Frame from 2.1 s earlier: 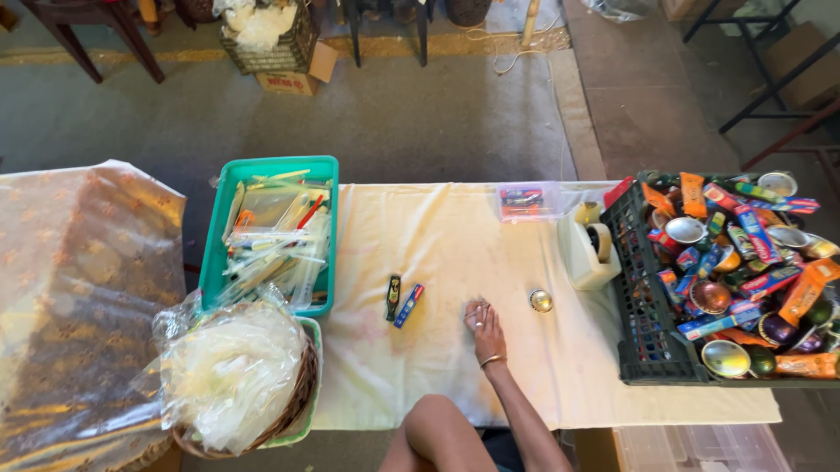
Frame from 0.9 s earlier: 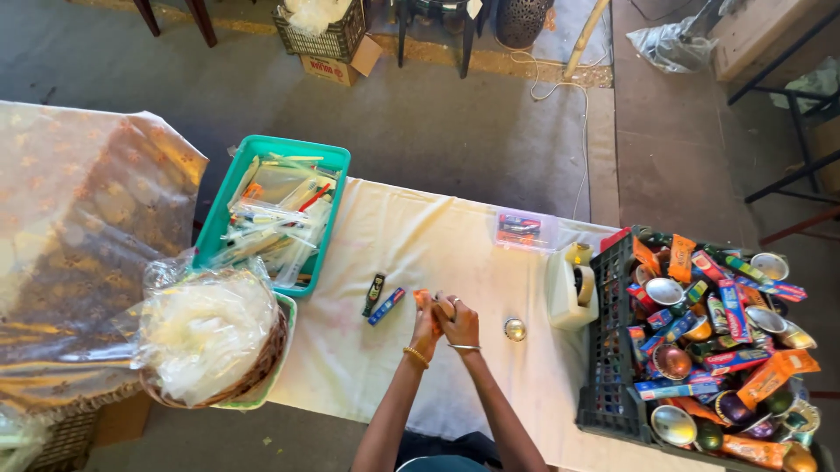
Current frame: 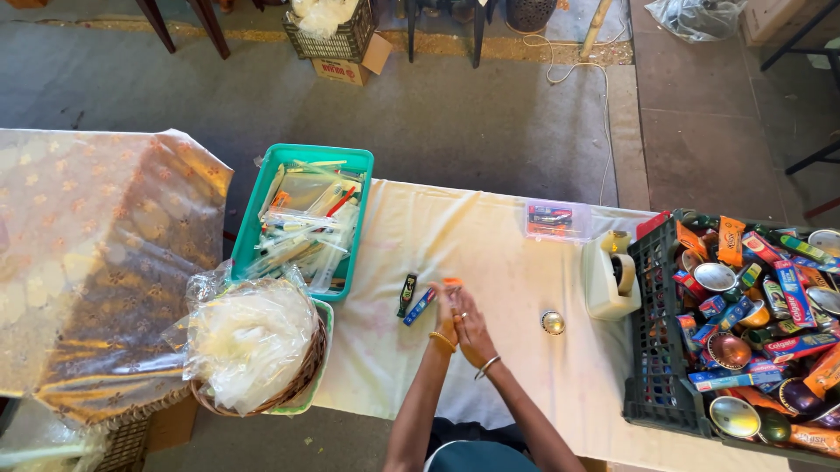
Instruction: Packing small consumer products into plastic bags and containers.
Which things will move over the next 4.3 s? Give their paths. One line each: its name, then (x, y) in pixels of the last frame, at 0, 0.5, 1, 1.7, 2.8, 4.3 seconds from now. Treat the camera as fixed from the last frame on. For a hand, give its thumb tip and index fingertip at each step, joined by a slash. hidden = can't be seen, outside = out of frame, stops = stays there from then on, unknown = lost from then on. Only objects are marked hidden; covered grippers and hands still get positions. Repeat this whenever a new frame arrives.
small orange packet: (451, 288) (466, 293) (481, 298) (482, 306) hidden hidden
left hand: (428, 285)/(456, 282) (445, 289)/(476, 297) (435, 282)/(487, 284) (465, 283)/(492, 294) (454, 282)/(489, 298) (449, 277)/(496, 289)
right hand: (459, 315)/(460, 293) (471, 313)/(469, 291) (485, 299)/(489, 279) (480, 303)/(484, 283) (481, 304)/(493, 284) (480, 302)/(480, 285)

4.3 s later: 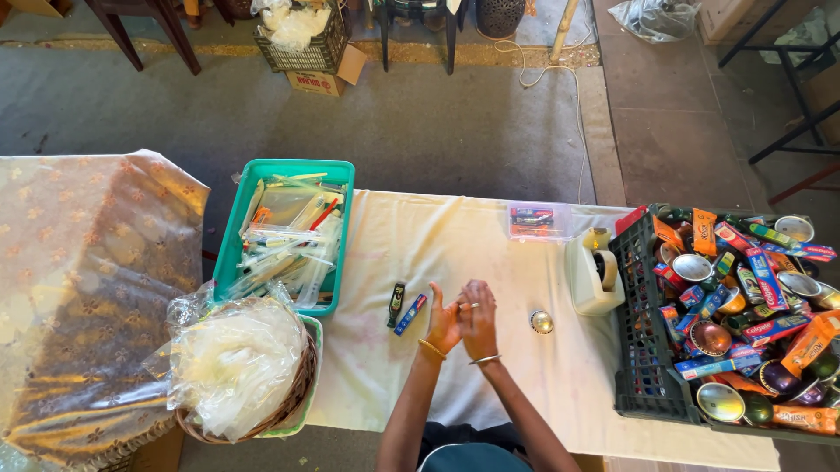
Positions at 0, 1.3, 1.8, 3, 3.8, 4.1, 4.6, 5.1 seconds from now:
small orange packet: hidden (486, 293) (467, 285) (461, 322) (456, 320) (440, 298) (446, 314) (452, 330)
left hand: (433, 282)/(481, 291) (490, 306)/(478, 288) (467, 289)/(466, 271) (454, 291)/(481, 306) (454, 294)/(473, 299) (420, 292)/(447, 292) (413, 297)/(451, 290) (446, 297)/(466, 312)
right hand: (466, 305)/(464, 288) (503, 295)/(481, 282) (470, 304)/(475, 282) (476, 297)/(475, 289) (466, 298)/(460, 288) (439, 318)/(437, 299) (439, 318)/(436, 297) (461, 308)/(463, 308)

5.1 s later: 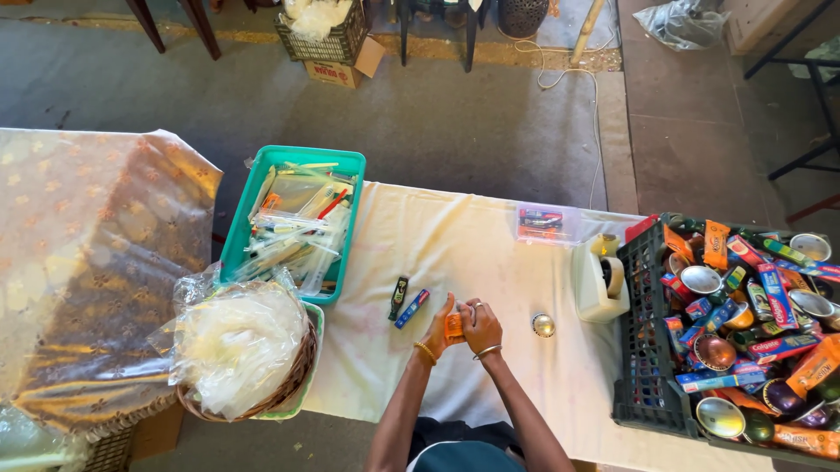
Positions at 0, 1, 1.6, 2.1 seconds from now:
small orange packet: (454, 325) (411, 312) (432, 316) (432, 316)
left hand: (449, 293)/(469, 308) (426, 308)/(397, 296) (462, 312)/(472, 313) (477, 326)/(482, 313)
right hand: (464, 304)/(466, 305) (516, 334)/(532, 318) (463, 328)/(463, 304) (491, 315)/(487, 314)

